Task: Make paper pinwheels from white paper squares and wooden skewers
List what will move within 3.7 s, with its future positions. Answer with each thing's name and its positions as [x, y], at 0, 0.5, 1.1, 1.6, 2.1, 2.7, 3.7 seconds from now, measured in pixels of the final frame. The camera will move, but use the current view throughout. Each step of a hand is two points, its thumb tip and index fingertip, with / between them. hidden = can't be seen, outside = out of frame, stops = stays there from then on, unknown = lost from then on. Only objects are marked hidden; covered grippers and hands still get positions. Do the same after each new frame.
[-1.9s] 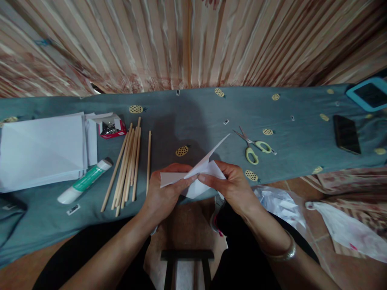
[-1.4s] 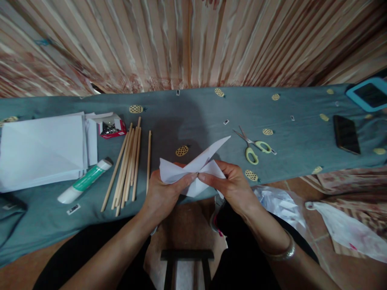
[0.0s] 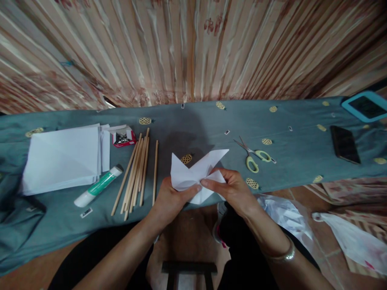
white paper pinwheel: [198, 177] [202, 173] [210, 178] [204, 196] [218, 212] [216, 227] [215, 227]
wooden skewer: [155, 172] [155, 172] [154, 178] [162, 185] [192, 183] [205, 194] [207, 199]
left hand: [201, 187]/[198, 181] [188, 178]/[195, 170] [157, 158]/[160, 147] [177, 164]/[177, 159] [198, 182]/[198, 185] [203, 194]/[208, 195] [204, 198]/[210, 201]
right hand: [201, 181]/[208, 186] [205, 178]/[213, 182] [217, 182]/[219, 183] [209, 199]/[210, 200] [220, 206]/[208, 209] [234, 223]/[212, 209] [232, 219]/[211, 207]

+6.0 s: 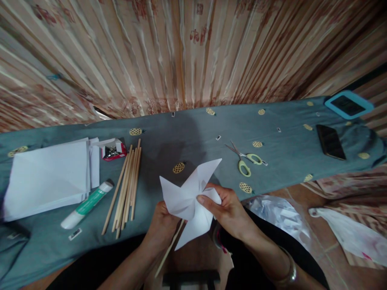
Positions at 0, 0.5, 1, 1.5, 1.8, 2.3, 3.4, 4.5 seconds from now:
white paper pinwheel: [195, 199] [194, 199] [195, 201] [197, 198] [196, 198] [197, 198] [188, 220] [184, 218]
wooden skewer: [173, 241] [172, 242] [175, 242] hidden hidden hidden [173, 277] [174, 285]
left hand: [196, 206]/[197, 208] [196, 205]/[197, 204] [200, 211]/[197, 212] [194, 213]/[186, 235] [194, 214]/[185, 236] [195, 213]/[186, 235] [187, 240]/[184, 261] [187, 238]/[188, 252]
right hand: [197, 198]/[196, 202] [197, 197]/[198, 199] [200, 199]/[201, 200] [201, 197]/[203, 195] [200, 196]/[201, 197] [199, 195]/[199, 196] [189, 218]/[194, 213] [188, 214]/[194, 214]

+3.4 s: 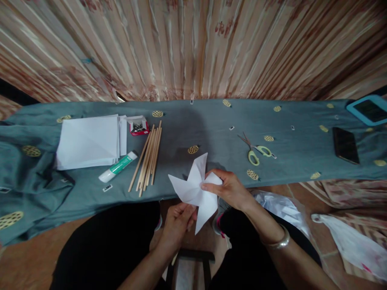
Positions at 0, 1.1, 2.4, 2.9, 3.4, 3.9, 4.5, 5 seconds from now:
white paper pinwheel: [199, 188] [196, 188] [195, 186] [198, 181] [204, 159] [204, 119] [214, 112] [206, 114]
wooden skewer: [184, 226] [185, 234] [183, 230] [186, 228] [190, 204] [202, 159] [209, 149] [205, 149]
left hand: [198, 201]/[193, 220] [198, 201]/[196, 215] [197, 201]/[197, 211] [200, 198]/[195, 215] [206, 180]/[201, 195] [209, 140]/[205, 146] [211, 150]/[209, 146] [209, 151]/[206, 147]
right hand: [201, 186]/[204, 185] [199, 186]/[204, 187] [199, 186]/[201, 185] [200, 181]/[205, 180] [231, 139]/[222, 136] [208, 161]/[201, 161] [202, 159]/[200, 165] [205, 159]/[201, 162]

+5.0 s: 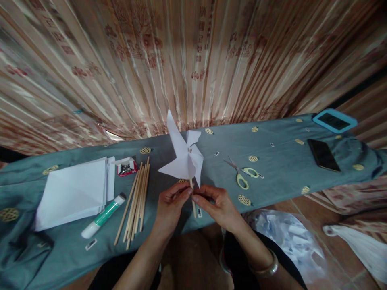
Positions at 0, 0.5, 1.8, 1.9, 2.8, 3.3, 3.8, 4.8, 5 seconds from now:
white paper pinwheel: [188, 153] [189, 148] [203, 157] [203, 156] [204, 161] [209, 160] [205, 160] [210, 160] [212, 162]
wooden skewer: [192, 186] [193, 184] [200, 191] [199, 187] [198, 188] [200, 186] [202, 198] [201, 210] [203, 212]
left hand: [195, 189]/[192, 185] [196, 193]/[192, 186] [201, 198]/[200, 196] [200, 197]/[199, 194] [199, 198]/[198, 194] [201, 200]/[201, 199] [204, 204]/[203, 198] [204, 204]/[204, 200] [209, 208]/[207, 204]
right hand: [192, 198]/[190, 200] [189, 207]/[189, 212] [216, 177]/[214, 169] [212, 182]/[210, 173] [223, 174]/[217, 166] [226, 168]/[221, 163] [220, 170]/[214, 160] [228, 170]/[223, 169] [227, 168]/[224, 156]

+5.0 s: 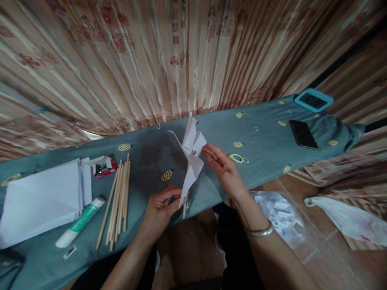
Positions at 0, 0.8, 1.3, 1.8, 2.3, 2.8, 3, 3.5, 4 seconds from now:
white paper pinwheel: [192, 152] [184, 151] [186, 153] [187, 152] [190, 154] [187, 155] [185, 153] [169, 143] [180, 129]
wooden skewer: [185, 205] [183, 192] [185, 192] [183, 197] [184, 205] [183, 186] [182, 192] [178, 178] [186, 166]
left hand: [190, 200]/[189, 196] [186, 196]/[185, 192] [187, 198]/[185, 192] [185, 196]/[186, 194] [190, 199]/[189, 196] [184, 195]/[185, 192] [184, 194]/[184, 190] [180, 190]/[182, 187] [174, 188]/[172, 174]
right hand: [206, 157]/[205, 146] [210, 162]/[205, 162] [209, 161]/[203, 150] [200, 181]/[191, 180] [214, 156]/[214, 146] [197, 184]/[190, 176] [193, 193]/[189, 188] [178, 208]/[181, 210] [182, 191]/[187, 194]

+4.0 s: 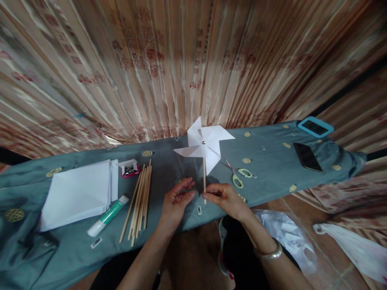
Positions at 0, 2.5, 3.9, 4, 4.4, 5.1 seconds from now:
white paper pinwheel: [203, 143] [253, 133] stops
left hand: [195, 192]/[192, 180] [199, 205]/[201, 198] [153, 228]/[151, 197] [155, 227]/[152, 197] [158, 227]/[154, 198] [166, 223]/[163, 195]

